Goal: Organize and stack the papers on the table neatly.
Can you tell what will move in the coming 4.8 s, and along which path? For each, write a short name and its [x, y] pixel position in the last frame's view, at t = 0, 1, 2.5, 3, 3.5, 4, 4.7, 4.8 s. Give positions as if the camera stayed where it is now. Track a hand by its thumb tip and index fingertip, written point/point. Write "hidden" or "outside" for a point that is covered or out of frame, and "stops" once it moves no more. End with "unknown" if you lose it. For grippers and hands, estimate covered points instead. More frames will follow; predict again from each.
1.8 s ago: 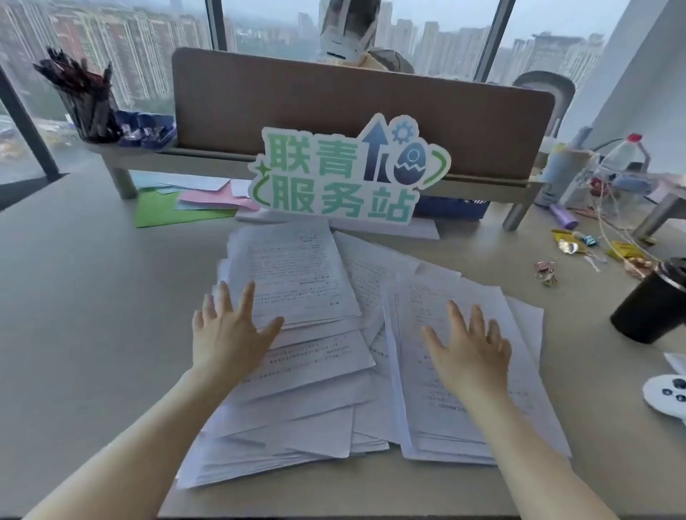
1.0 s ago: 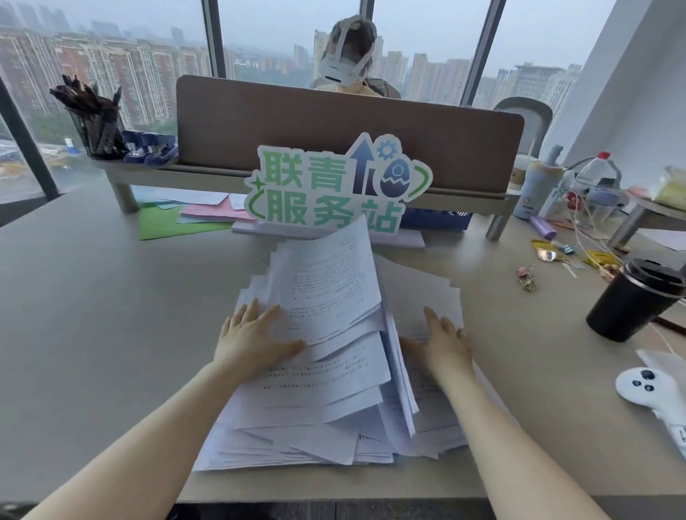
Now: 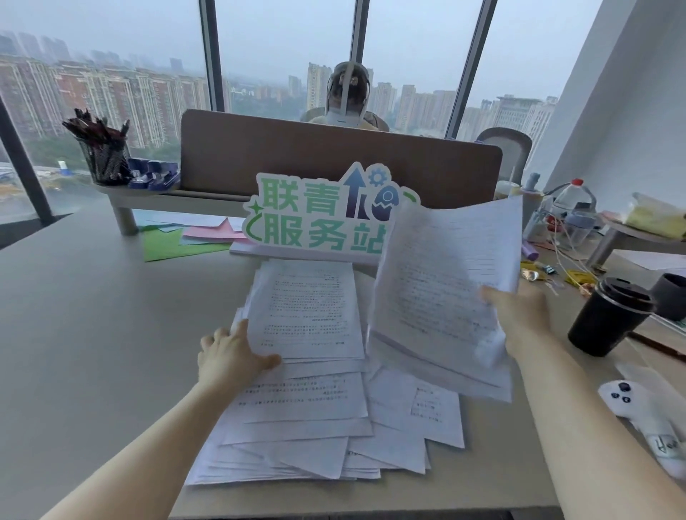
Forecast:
stack of printed white papers: [343, 365] [332, 375] [346, 155] [353, 228] [346, 224] [328, 304] [333, 324] [335, 326]
left hand: [280, 355]/[242, 319] [297, 343]/[280, 342] [293, 227]/[256, 200] [305, 242]/[278, 226] [285, 216]/[275, 220] [315, 265]/[306, 265] [335, 285]/[324, 285] [335, 285]/[330, 283]
right hand: [480, 291]/[483, 283] [364, 368]/[378, 327] [417, 223]/[444, 241] [403, 231]/[420, 225] [414, 230]/[440, 194] [439, 317]/[452, 314] [423, 337]/[426, 348] [424, 334]/[424, 342]

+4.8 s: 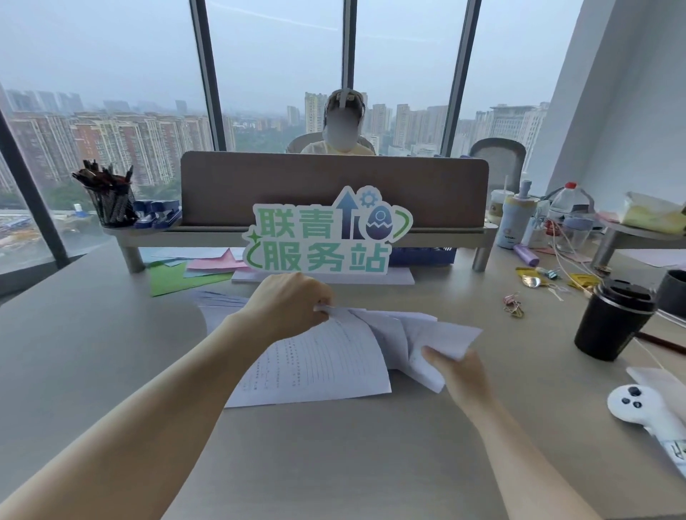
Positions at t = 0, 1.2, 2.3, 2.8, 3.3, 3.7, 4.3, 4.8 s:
stack of printed white papers: [332, 348] [318, 329] [312, 345] [314, 343] [317, 359] [321, 326] [328, 306] [322, 304]
left hand: [328, 308]/[324, 306] [327, 275]/[322, 271] [250, 301]/[205, 262] [224, 327]/[224, 318] [245, 343]/[251, 338] [243, 306]/[244, 296] [257, 296]/[255, 288] [256, 293]/[251, 291]
right hand: [422, 350]/[422, 358] [390, 305]/[388, 303] [382, 324]/[389, 314] [389, 320]/[398, 309] [386, 339]/[388, 320] [390, 308]/[392, 294] [391, 291]/[400, 283] [389, 297]/[396, 279]

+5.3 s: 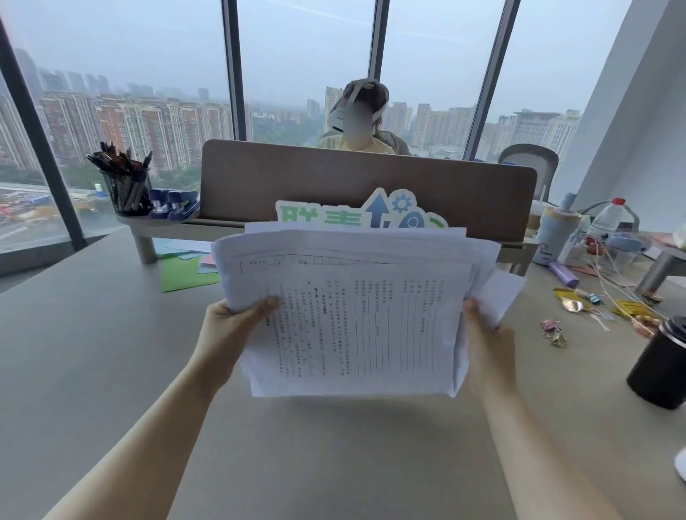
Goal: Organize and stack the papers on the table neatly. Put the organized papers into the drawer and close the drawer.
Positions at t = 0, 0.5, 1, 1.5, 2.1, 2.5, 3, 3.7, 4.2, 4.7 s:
stack of printed white papers: [359, 314] [353, 337] [348, 331] [353, 326] [346, 346] [274, 345] outside outside outside outside
left hand: [278, 306]/[276, 303] [290, 329]/[284, 321] [292, 337]/[278, 317] [297, 320]/[279, 299] [279, 365]/[275, 352] [195, 366]/[193, 361] outside outside outside outside
right hand: [463, 304]/[457, 318] [410, 332]/[414, 324] [401, 344]/[405, 331] [404, 334]/[405, 323] [410, 359]/[410, 351] [364, 354]/[366, 345] [104, 433]/[88, 433] outside outside outside

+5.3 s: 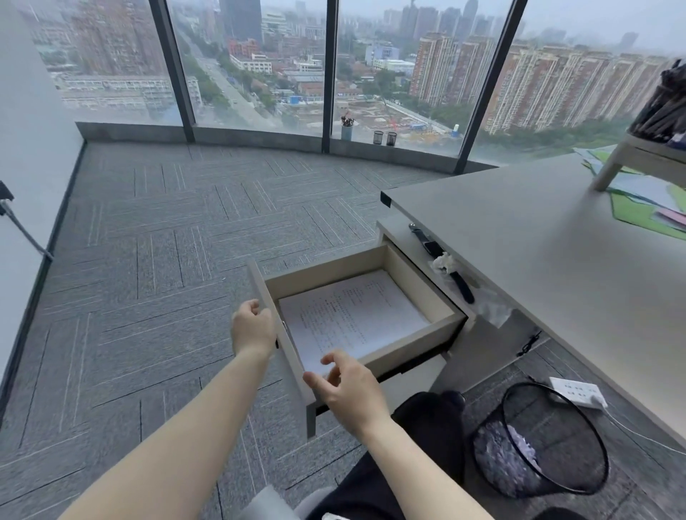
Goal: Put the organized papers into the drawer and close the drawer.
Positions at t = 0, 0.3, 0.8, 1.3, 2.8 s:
beige cabinet drawer: [354, 322] [353, 324] [366, 316] [384, 305] [419, 290]
left hand: [262, 312]/[260, 302] [268, 333]/[277, 324] [303, 330]/[315, 316] [350, 316]/[354, 299] [432, 310]/[421, 285]
right hand: [304, 371]/[320, 361] [294, 407]/[312, 381] [328, 389]/[342, 382] [381, 361]/[390, 368] [457, 316]/[464, 326]

